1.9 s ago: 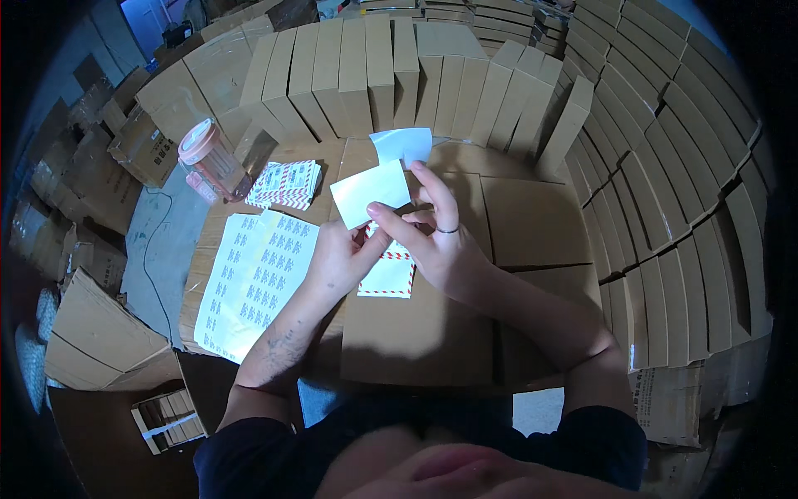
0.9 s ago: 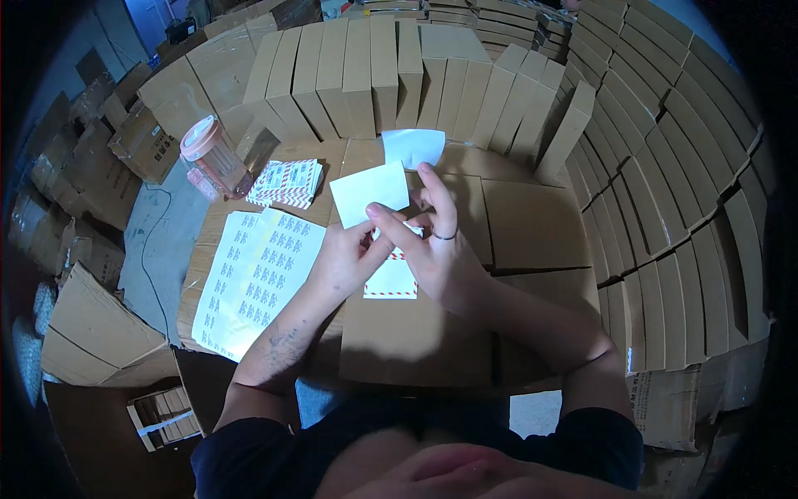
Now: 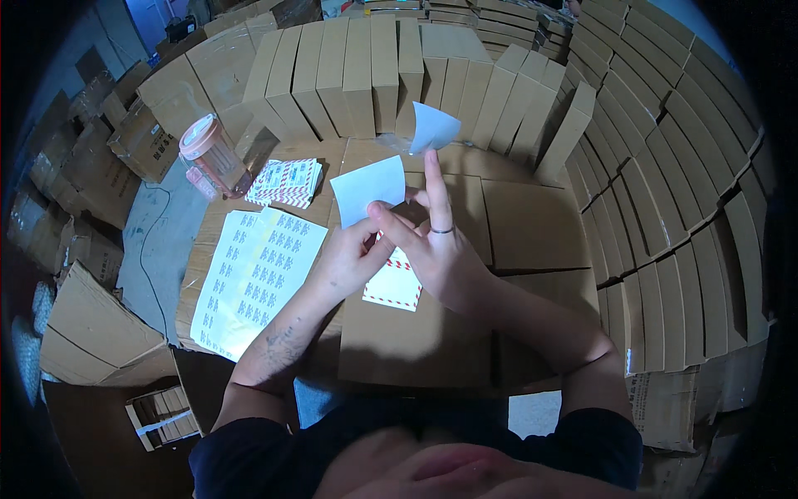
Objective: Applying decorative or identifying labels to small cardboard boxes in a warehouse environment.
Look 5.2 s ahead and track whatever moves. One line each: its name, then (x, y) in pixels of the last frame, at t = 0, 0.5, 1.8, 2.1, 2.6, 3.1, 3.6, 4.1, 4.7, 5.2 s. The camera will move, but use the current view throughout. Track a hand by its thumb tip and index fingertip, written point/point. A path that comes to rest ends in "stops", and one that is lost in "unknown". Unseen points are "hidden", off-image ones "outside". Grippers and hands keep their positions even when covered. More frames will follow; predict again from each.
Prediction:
Christmas label with striped border: (433, 127) (431, 123) (459, 112) (456, 86) (448, 40) (448, 71) hidden hidden hidden hidden
Christmas label with striped border: (369, 190) (362, 185) (387, 181) (447, 141) (411, 87) (405, 111) (371, 170) (373, 178) hidden hidden
Christmas label with striped border: (391, 249) (389, 248) (398, 234) (421, 216) (411, 180) (404, 188) (381, 239) (379, 245) stops
Christmas label with striped border: (393, 287) (385, 285) (420, 271) (434, 253) (417, 225) hidden hidden hidden hidden hidden
white label backing paper: hidden hidden hidden (399, 222) (384, 197) (311, 149) hidden hidden hidden hidden
left hand: (390, 238)/(395, 230) (393, 230)/(406, 225) (401, 237)/(407, 224) (405, 235)/(405, 236) (386, 208)/(387, 218) (308, 172)/(317, 174) (284, 169)/(294, 172) (294, 170)/(301, 173) (302, 171)/(310, 176) (303, 170)/(309, 175)
right hand: (391, 237)/(376, 194) (394, 235)/(359, 211) (393, 231)/(376, 208) (442, 194)/(433, 156) (433, 155)/(415, 98) (418, 168)/(440, 93) (388, 207)/(400, 150) (392, 222)/(401, 147) (394, 232)/(373, 158) (390, 236)/(400, 151)

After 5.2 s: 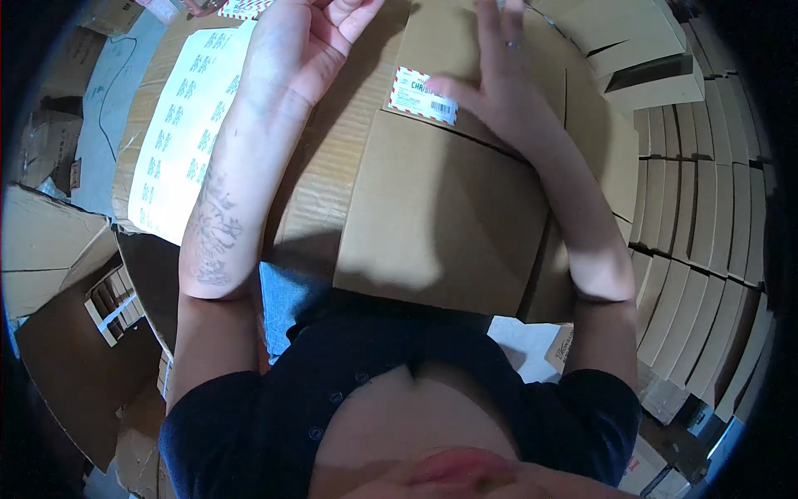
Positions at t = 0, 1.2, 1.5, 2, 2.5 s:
Christmas label with striped border: hidden (441, 314) (437, 311) (414, 297) (441, 285)
Christmas label with striped border: hidden (321, 144) (320, 156) (328, 140) (346, 131)
Christmas label with striped border: (423, 97) (409, 115) stops
Christmas label with striped border: hidden (370, 273) (387, 277) (372, 263) (379, 252)
right hand: (435, 87)/outside (389, 259)/(346, 139) (383, 271)/(345, 155) (376, 263)/(354, 139) (379, 244)/(354, 135)

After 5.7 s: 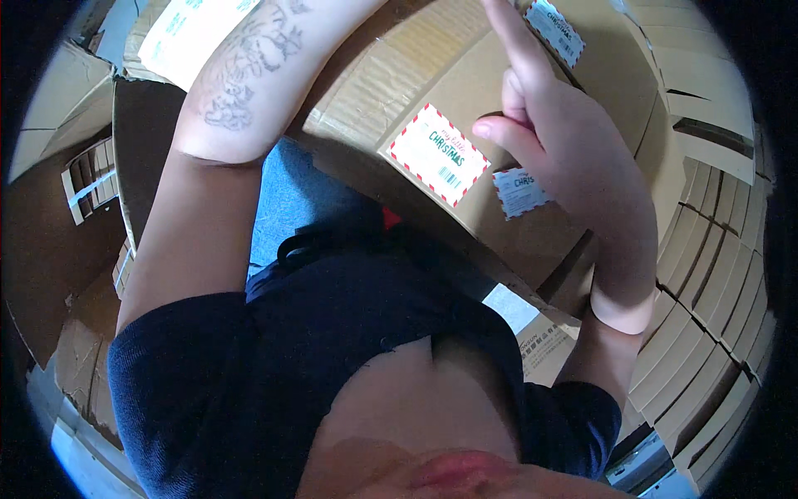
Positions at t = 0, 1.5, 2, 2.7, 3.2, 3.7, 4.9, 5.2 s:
Christmas label with striped border: (521, 192) (659, 207) (654, 188) (647, 187) (640, 180) (650, 184) hidden hidden
right hand: (468, 122)/(508, 4) (656, 189)/(694, 141) (648, 168)/(687, 124) (643, 165)/(681, 123) (636, 155)/(685, 126) (643, 186)/(715, 174) (559, 282)/(566, 272) (558, 281)/(567, 271)

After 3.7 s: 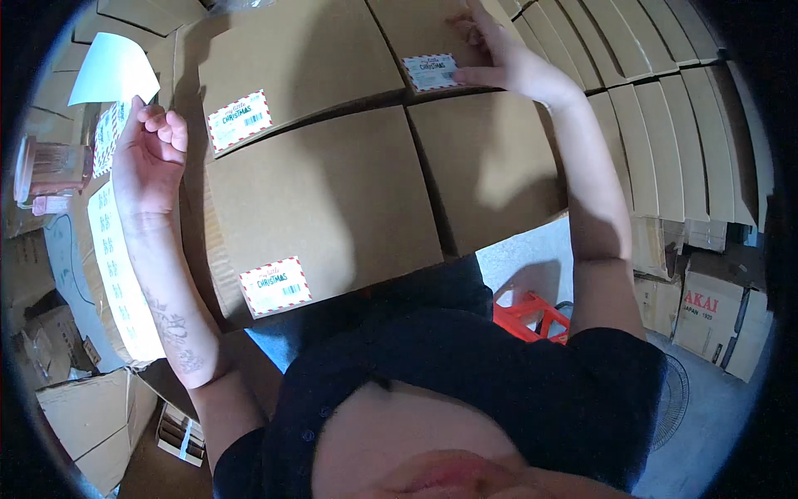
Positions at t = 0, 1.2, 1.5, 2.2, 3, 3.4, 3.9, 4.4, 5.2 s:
Christmas label with striped border: hidden (482, 226) (482, 225) (479, 227) (467, 216) stops
white label backing paper: (113, 71) (120, 71) (122, 71) (122, 71) (157, 90) hidden hidden hidden hidden
left hand: (135, 106)/(143, 103) (131, 104)/(139, 107) (132, 103)/(139, 111) (132, 102)/(136, 113) (95, 126)/(99, 103) unknown
right hand: (458, 64)/outside (471, 226)/(477, 206) (470, 227)/(476, 205) (470, 223)/(480, 207) (487, 201)/(487, 147) (484, 217)/(474, 168) (473, 228)/(450, 191) (467, 218)/(445, 186) (463, 226)/(449, 185)

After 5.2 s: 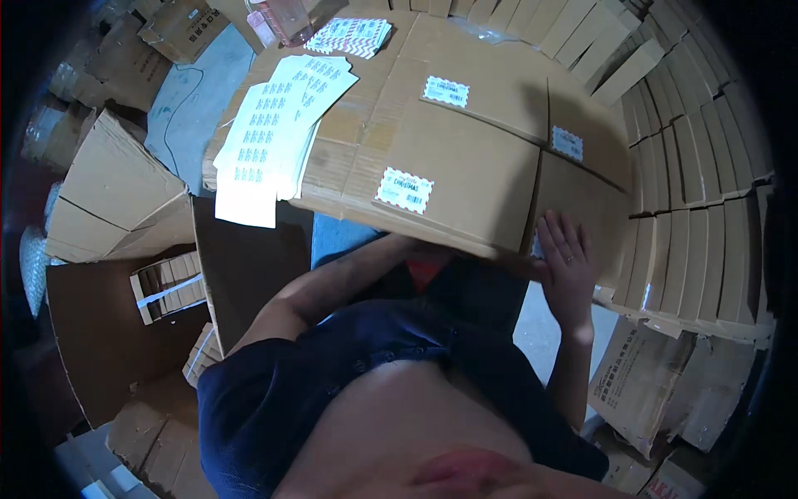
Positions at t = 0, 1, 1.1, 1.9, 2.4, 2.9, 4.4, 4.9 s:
left hand: (440, 235)/(442, 240) (394, 293)/(407, 292) (292, 259)/(300, 260) (216, 152)/(220, 162) (216, 140)/(222, 152) (211, 141)/(225, 148) (207, 146)/(230, 146) (205, 151)/(230, 143)
right hand: (535, 257)/(541, 221) (302, 161)/(277, 150) (256, 166)/(238, 158) (250, 164)/(230, 156) (251, 153)/(247, 149) (246, 145)/(240, 138) (260, 154)/(207, 147) (251, 159)/(202, 146)

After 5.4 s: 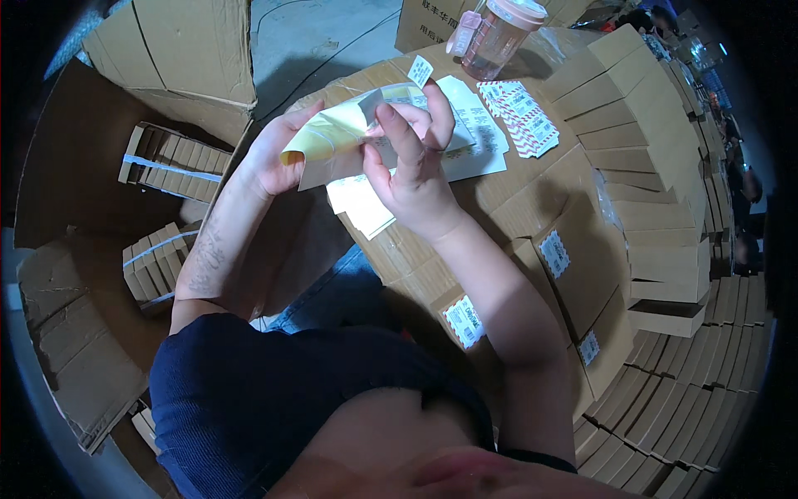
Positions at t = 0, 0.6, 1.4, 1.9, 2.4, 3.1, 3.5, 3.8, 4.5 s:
sheet of small text labels: (359, 131) (360, 137) (400, 131) stops
small white text label: hidden (425, 102) (571, 266) (567, 268) (566, 267) (571, 273) (571, 273) (571, 273) hidden
small white text label: (370, 104) (501, 170) (588, 234) (588, 235) (588, 235) (601, 260) (487, 344) stops
small white text label: (420, 70) (497, 60) (576, 292) (569, 291) (568, 290) hidden hidden hidden (535, 393)
left hand: (312, 102)/(348, 115) (322, 112)/(339, 125) (532, 186)/(526, 165) (569, 204)/(564, 186) (572, 211)/(566, 192) (568, 215)/(561, 188) (579, 215)/(571, 196) (577, 219)/(570, 198) (574, 219)/(573, 195)
right hand: (373, 145)/(369, 107) (430, 108)/(508, 72) (574, 271)/(591, 241) (567, 267)/(584, 240) (566, 266)/(585, 240) (571, 282)/(594, 267) (494, 344)/(494, 346) (491, 340)/(492, 344) (515, 376)/(537, 362)

